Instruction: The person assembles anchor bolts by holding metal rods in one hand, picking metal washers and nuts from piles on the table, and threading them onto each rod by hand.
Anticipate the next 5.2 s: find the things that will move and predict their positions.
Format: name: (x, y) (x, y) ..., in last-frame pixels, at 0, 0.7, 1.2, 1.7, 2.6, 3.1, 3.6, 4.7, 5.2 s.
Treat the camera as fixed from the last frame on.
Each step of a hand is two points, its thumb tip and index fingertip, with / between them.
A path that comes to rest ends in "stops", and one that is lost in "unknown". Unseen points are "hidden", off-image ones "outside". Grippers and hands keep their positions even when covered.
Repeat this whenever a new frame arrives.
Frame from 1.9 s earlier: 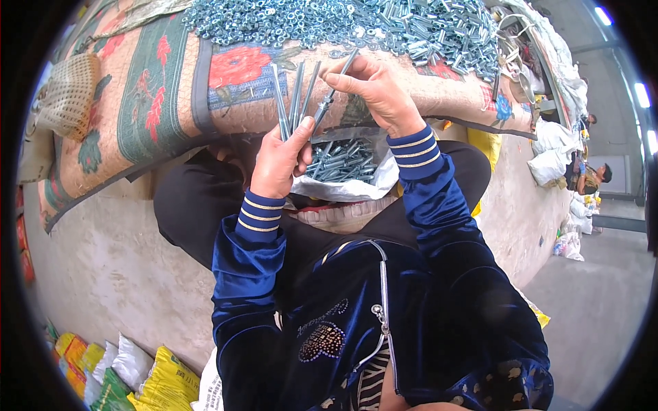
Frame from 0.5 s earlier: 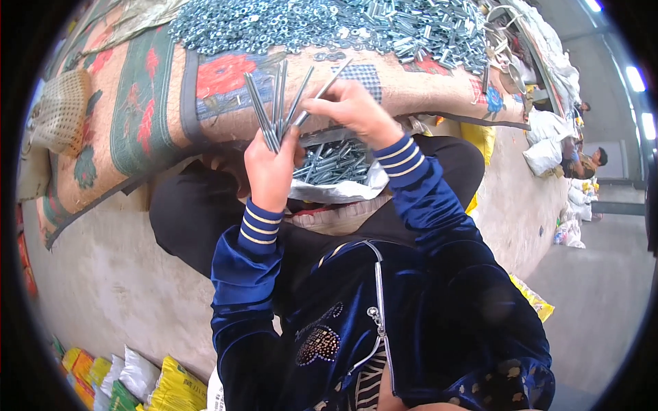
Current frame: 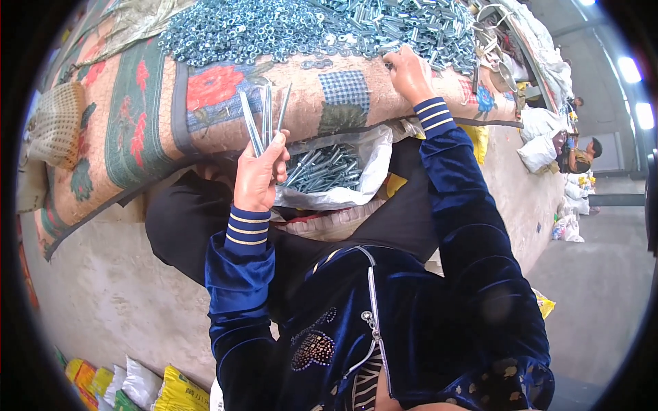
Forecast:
bunch of metal rods: (262, 125) (269, 128) (249, 127) (245, 126) (241, 124) (240, 125) (256, 122) (254, 131) (274, 127)
metal anchor bolt: (283, 111) (300, 119) (279, 111) (273, 110) (270, 113) (276, 109) (297, 109) (303, 108) (316, 102)
metal sleeve: hidden (306, 107) hidden hidden hidden hidden (284, 133) (284, 129) (295, 129)
left hand: (278, 136)/(283, 135) (288, 141)/(294, 142) (271, 136)/(273, 136) (266, 134)/(268, 134) (267, 135)/(267, 132) (269, 138)/(265, 132) (269, 131)/(277, 136) (282, 138)/(281, 135) (288, 141)/(289, 142)
right hand: (392, 65)/(386, 57) (315, 97)/(312, 93) (331, 62)/(332, 56) (316, 46)/(318, 46) (287, 71)/(285, 64) (293, 70)/(290, 70) (290, 113)/(288, 111) (309, 93)/(306, 96) (302, 114)/(301, 112)

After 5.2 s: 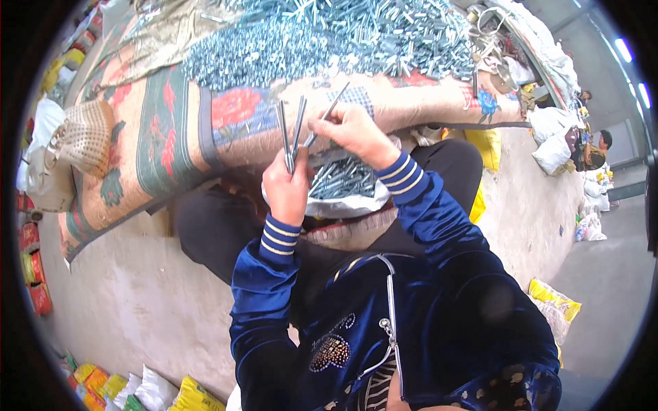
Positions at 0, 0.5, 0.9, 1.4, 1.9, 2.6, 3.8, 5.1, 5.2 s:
bunch of metal rods: (291, 139) (292, 95) (303, 84) (302, 79) (271, 84) (252, 82) (277, 81) stops
metal anchor bolt: hidden hidden (325, 76) (324, 90) (302, 86) (275, 72) (305, 75) (312, 70) (311, 71)
metal sleeve: hidden hidden hidden (309, 119) (288, 115) hidden hidden hidden hidden
left hand: (304, 151)/(305, 152) (303, 110)/(312, 111) (316, 97)/(322, 98) (316, 92)/(324, 95) (285, 89)/(297, 91) (271, 88)/(278, 88) (296, 92)/(301, 95) stops
right hand: (314, 125)/(314, 125) (370, 50)/(366, 45) (357, 47)/(348, 44) (340, 57)/(338, 57) (323, 77)/(315, 69) (328, 67)/(328, 62) (324, 49)/(317, 43) (330, 41)/(325, 40) (325, 47)/(322, 45)

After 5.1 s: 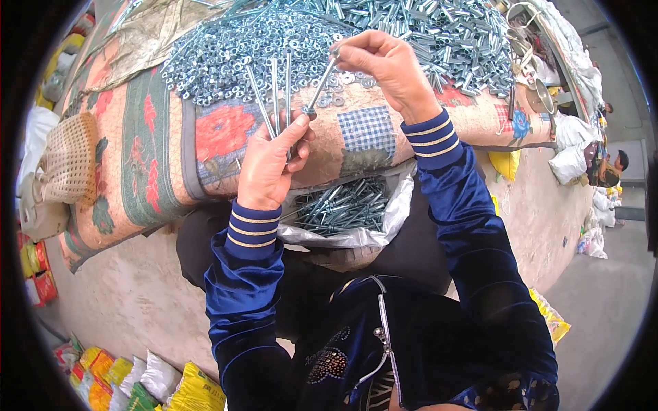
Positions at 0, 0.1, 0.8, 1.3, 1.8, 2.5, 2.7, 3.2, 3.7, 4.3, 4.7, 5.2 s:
bunch of metal rods: (275, 105) (273, 105) (283, 106) (280, 105) (280, 105) (271, 96) (283, 96) (301, 101) (307, 100) (251, 98) (246, 101) (240, 104)
metal anchor bolt: (320, 88) (318, 90) (345, 81) (343, 84) (343, 84) hidden hidden hidden hidden hidden hidden hidden
metal anchor bolt: hidden hidden hidden hidden hidden hidden hidden (331, 96) (332, 112) (284, 91) (278, 89) (272, 94)
metal sleeve: hidden hidden hidden hidden hidden hidden hidden (357, 66) (340, 97) (278, 138) (273, 141) (269, 142)
left hand: (303, 120)/(305, 119) (301, 119)/(304, 118) (310, 121)/(314, 126) (312, 124)/(306, 121) (313, 123)/(305, 122) (290, 115)/(300, 117) (292, 115)/(306, 114) (320, 125)/(329, 123) (325, 127)/(337, 129) (273, 109)/(285, 112) stops
right hand: (345, 50)/(339, 46) (339, 59)/(335, 53) (341, 71)/(329, 71) (342, 67)/(339, 69) (345, 69)/(337, 74) (365, 95)/(364, 89) (386, 40)/(389, 34) (367, 63)/(353, 57) (350, 81)/(342, 76) (341, 68)/(345, 59) (354, 77)/(354, 71) (365, 76)/(365, 73)

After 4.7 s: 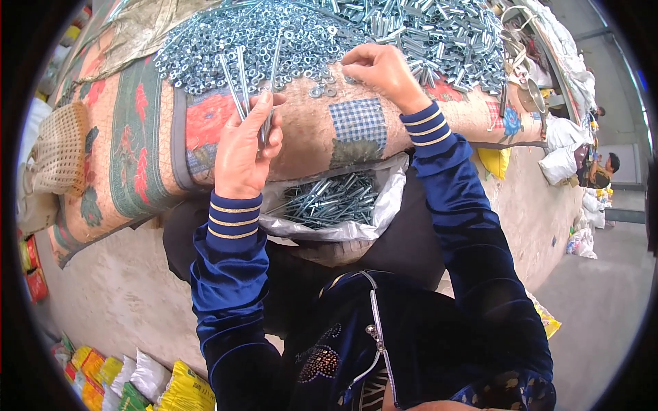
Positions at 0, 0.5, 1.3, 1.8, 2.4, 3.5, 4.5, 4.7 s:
bunch of metal rods: (240, 88) (234, 90) (247, 93) (261, 85) (242, 96) (244, 104) (285, 96) (287, 96)
metal anchor bolt: (272, 77) (266, 82) (278, 100) (287, 97) (270, 102) (287, 94) (334, 75) (333, 75)
metal sleeve: (265, 128) (261, 130) (264, 143) (271, 139) (256, 144) (270, 141) (318, 110) (318, 107)
left hand: (266, 97)/(279, 101) (262, 99)/(274, 101) (269, 109)/(278, 111) (280, 108)/(288, 113) (265, 108)/(274, 113) (274, 114)/(277, 119) (306, 118)/(319, 132) (306, 116)/(316, 128)
right hand: (348, 69)/(349, 63) (359, 69)/(359, 65) (328, 61)/(331, 58) (314, 58)/(324, 56) (304, 62)/(307, 57) (307, 60)/(304, 62) (335, 66)/(324, 74) (335, 69)/(324, 73)

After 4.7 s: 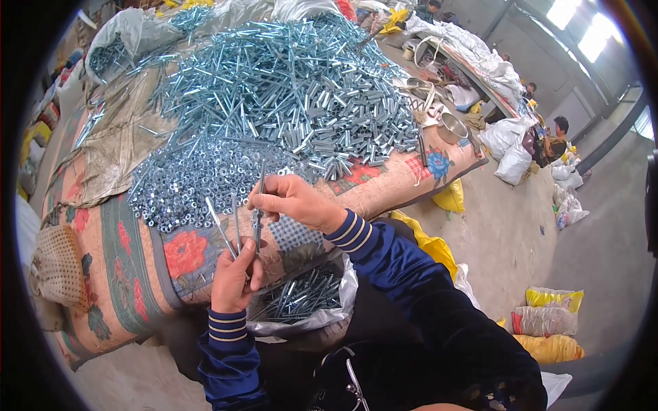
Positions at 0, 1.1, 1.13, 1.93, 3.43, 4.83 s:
bunch of metal rods: (231, 228) (224, 226) (223, 228) (237, 230) (211, 223) (216, 231)
metal anchor bolt: hidden hidden hidden hidden (223, 217) (236, 222)
left hand: (249, 241)/(260, 247) (251, 239)/(250, 241) (251, 239)/(250, 241) (251, 241)/(251, 244) (224, 234)/(237, 232) (232, 236)/(239, 235)
right hand: (257, 200)/(251, 204) (262, 188)/(261, 192) (264, 192)/(268, 194) (257, 224)/(257, 219) (288, 181)/(287, 176) (258, 190)/(260, 186)

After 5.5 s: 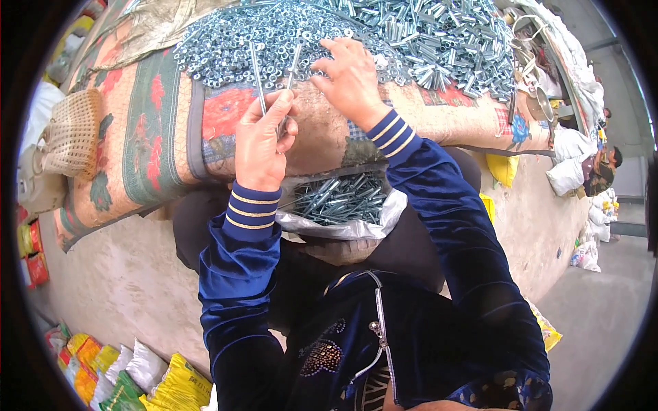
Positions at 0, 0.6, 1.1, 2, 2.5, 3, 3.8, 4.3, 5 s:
bunch of metal rods: (259, 87) (292, 86) (309, 93) (292, 92) (306, 90) (307, 90) (293, 79) (344, 94) (350, 101)
metal anchor bolt: (291, 78) (319, 99) (344, 85) (346, 76) (346, 77) (347, 76) hidden hidden hidden
metal sleeve: (280, 125) (297, 132) (328, 112) (324, 100) (325, 100) (325, 101) hidden hidden hidden
left hand: (286, 98)/(290, 96) (302, 101)/(313, 106) (317, 109)/(330, 123) (316, 109)/(312, 114) (316, 110)/(315, 114) (315, 109)/(314, 113) (291, 101)/(307, 99) (326, 120)/(341, 120) (332, 124)/(346, 129)
right hand: (318, 72)/(317, 64) (343, 66)/(338, 57) (350, 61)/(336, 66) (352, 67)/(349, 70) (347, 60)/(344, 67) (349, 66)/(344, 71) (410, 55)/(413, 54) (391, 63)/(383, 55) (384, 67)/(371, 50)

